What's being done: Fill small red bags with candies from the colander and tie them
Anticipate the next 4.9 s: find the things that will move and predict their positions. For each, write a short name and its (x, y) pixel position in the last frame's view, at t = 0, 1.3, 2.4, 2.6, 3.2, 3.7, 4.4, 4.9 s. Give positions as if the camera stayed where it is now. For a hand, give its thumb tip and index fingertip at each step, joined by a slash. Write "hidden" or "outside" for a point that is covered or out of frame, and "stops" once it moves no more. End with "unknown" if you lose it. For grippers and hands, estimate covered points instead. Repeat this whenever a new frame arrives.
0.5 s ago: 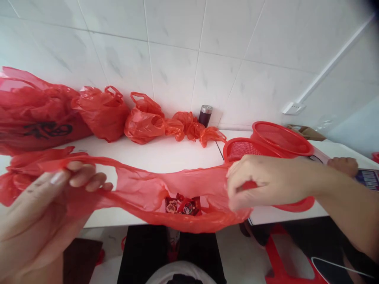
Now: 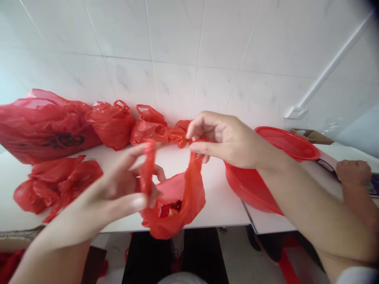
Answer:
small red plastic bag of candies: (174, 204) (172, 199) (166, 189) (167, 186) (167, 187) (169, 189) (172, 187) (178, 190)
left hand: (149, 187)/(152, 146) (167, 170)/(174, 163) (158, 176)/(154, 180) (161, 172)/(156, 178) (155, 178)/(154, 180) (157, 181)/(154, 185) (150, 188)/(149, 200) (170, 183)/(172, 178)
right hand: (191, 151)/(187, 146) (175, 167)/(175, 177) (181, 174)/(178, 174) (183, 175)/(179, 172) (184, 175)/(180, 173) (183, 167)/(181, 169) (185, 160)/(185, 168) (188, 162)/(186, 169)

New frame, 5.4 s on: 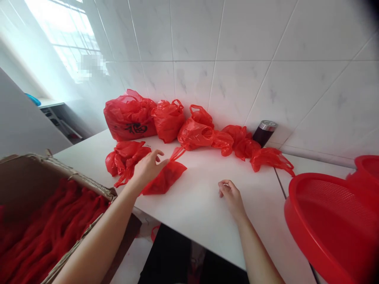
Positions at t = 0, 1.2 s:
small tied red plastic bag: (117, 163) (133, 159)
left hand: (168, 160)/(164, 157) (132, 159)/(135, 153)

